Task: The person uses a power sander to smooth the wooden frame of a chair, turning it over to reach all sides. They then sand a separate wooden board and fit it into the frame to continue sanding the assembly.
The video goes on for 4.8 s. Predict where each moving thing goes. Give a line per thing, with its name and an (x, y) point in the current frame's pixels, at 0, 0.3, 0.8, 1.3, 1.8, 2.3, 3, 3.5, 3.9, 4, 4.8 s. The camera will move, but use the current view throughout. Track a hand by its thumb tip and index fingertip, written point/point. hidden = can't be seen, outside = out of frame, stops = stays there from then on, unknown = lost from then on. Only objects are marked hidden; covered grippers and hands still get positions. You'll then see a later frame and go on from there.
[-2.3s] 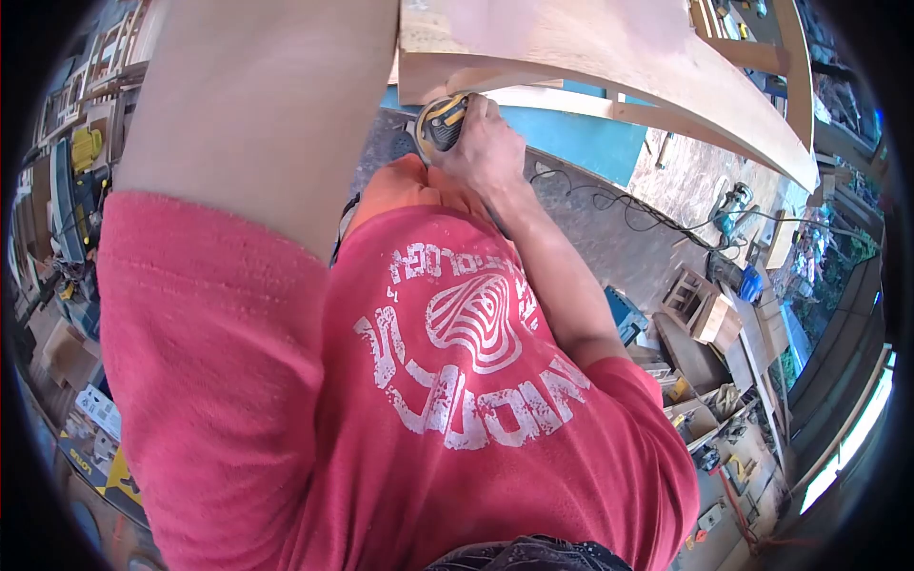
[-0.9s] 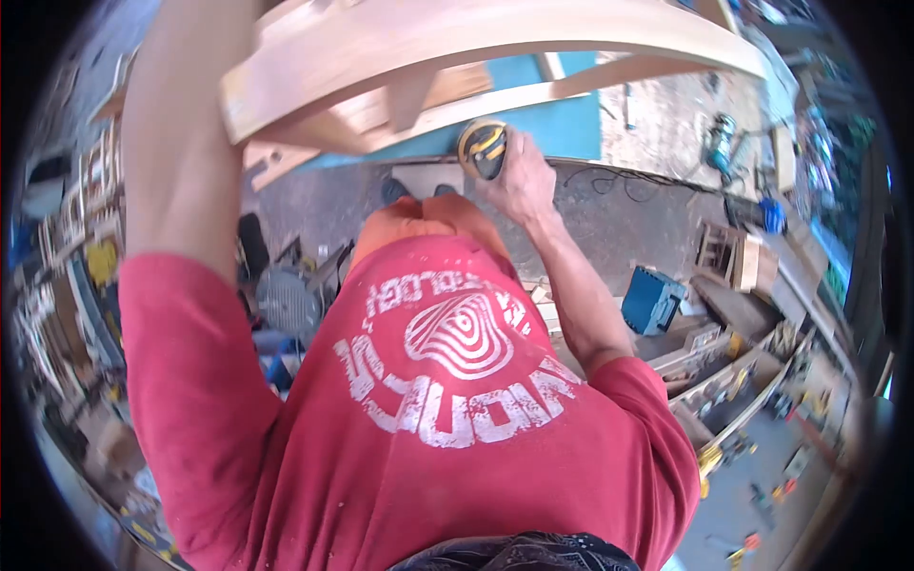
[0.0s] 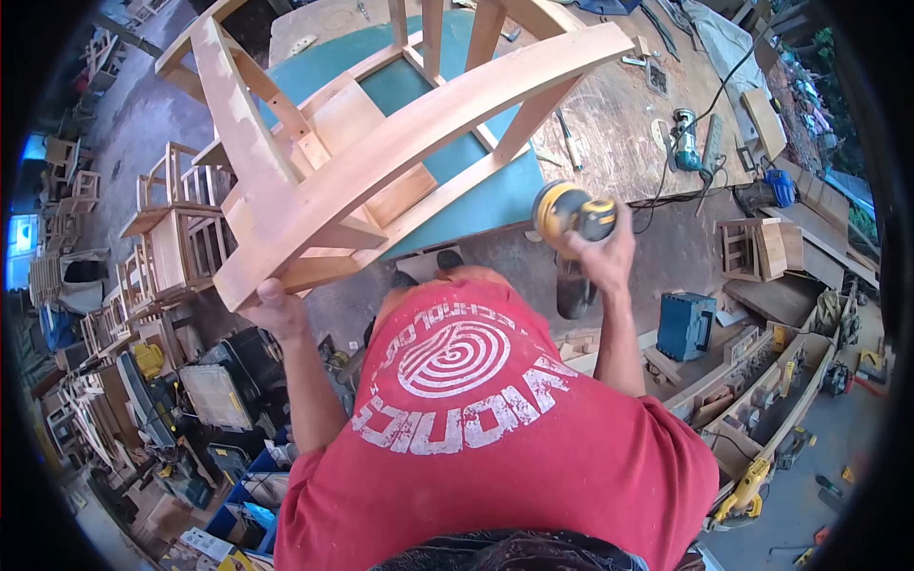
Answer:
yellow and black orbital sander: (573, 218) (633, 180) (631, 204) (598, 120) outside (235, 95) (263, 286) (233, 326) (247, 292) (264, 256) (325, 274)
wooden chair frame with desk board: (371, 157) (361, 177) (305, 211) (283, 175) (270, 170) (283, 208) (287, 245) (280, 230) (269, 234) (286, 217) (295, 209)
left hand: (268, 284)/(243, 248) (288, 294)/(256, 250) (327, 276)/(294, 230) (389, 254)/(339, 210) (368, 298)/(322, 247) (372, 284)/(323, 249) (367, 249)/(342, 220) (364, 242)/(338, 218) (363, 242)/(332, 220) (368, 237)/(342, 215) (378, 240)/(345, 221)
right hand: (573, 234)/(612, 199) (636, 205)/(691, 178) (652, 243)/(734, 195) (641, 148)/(672, 20) outside (220, 85)/(174, 35) (267, 296)/(185, 209) (250, 341)/(168, 263) (244, 275)/(170, 213) (247, 246)/(188, 167) (376, 299)/(276, 222)

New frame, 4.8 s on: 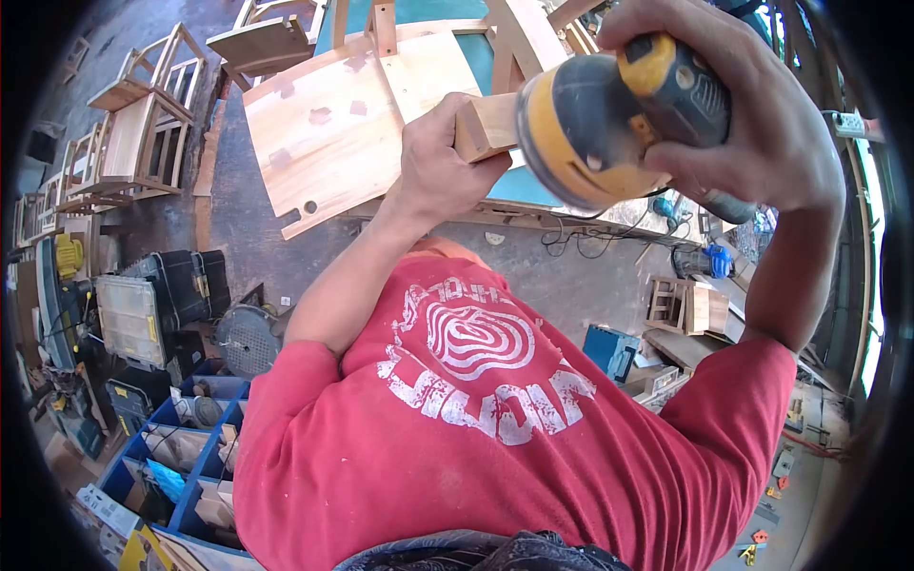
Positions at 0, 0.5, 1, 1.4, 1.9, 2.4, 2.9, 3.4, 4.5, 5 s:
yellow and black orbital sander: (614, 126) (577, 127) (589, 14) outside outside outside outside hidden hidden hidden
wooden chair frame with desk board: (436, 79) (429, 74) (446, 67) (475, 47) (495, 31) (460, 24) (425, 11) outside outside outside
left hand: (512, 146)/(490, 115) (506, 146)/(482, 120) (503, 162)/(488, 124) (520, 184)/(498, 125) (502, 180)/(483, 141) (470, 236)/(421, 194) (449, 184)/(412, 147) (453, 213)/(411, 165) (479, 209)/(426, 147) (486, 194)/(435, 129)
right hand: (651, 165)/(624, 62) (641, 165)/(615, 55) (621, 8)/outside outside unknown

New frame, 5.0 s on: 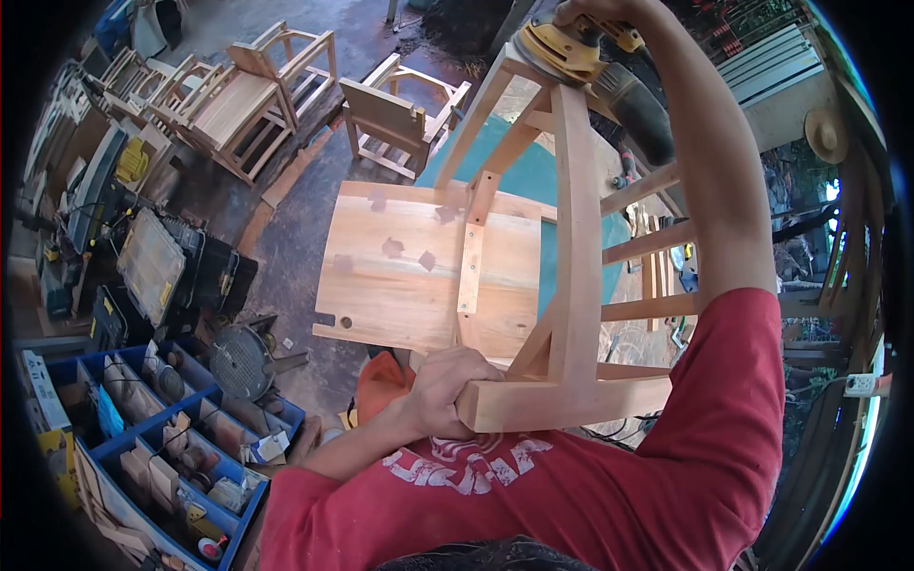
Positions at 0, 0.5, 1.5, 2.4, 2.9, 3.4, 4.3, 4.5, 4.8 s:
yellow and black orbital sander: (568, 50) (635, 91) (714, 162) hidden hidden (735, 202) (709, 170) (689, 164) (666, 143)
wooden chair frame with desk board: (536, 250) (560, 263) (597, 283) hidden hidden (579, 299) (580, 287) (582, 290) (575, 286)

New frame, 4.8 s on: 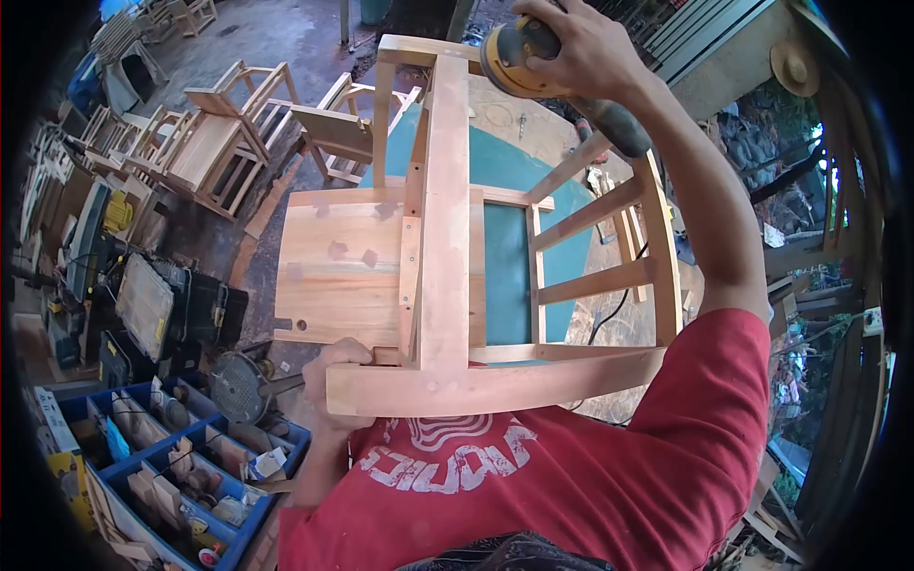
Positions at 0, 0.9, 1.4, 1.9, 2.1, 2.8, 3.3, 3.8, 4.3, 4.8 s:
yellow and black orbital sander: (526, 60) (573, 77) (617, 113) (541, 64) (486, 45) (472, 63) (461, 78) (512, 106) (505, 125) (485, 252)
wooden chair frame with desk board: (454, 243) (459, 243) (456, 251) (436, 230) (429, 222) (429, 235) (430, 245) (428, 237) (418, 261) (435, 320)
left hand: (390, 399)/(362, 355) (388, 395)/(361, 347) (382, 417)/(365, 355) (375, 373)/(355, 336) (373, 372)/(353, 338) unknown
right hand: (534, 60)/(527, 13) (579, 51)/(592, 19) (626, 80)/(662, 75) (536, 37)/(555, 2) (481, 13)/outside unknown

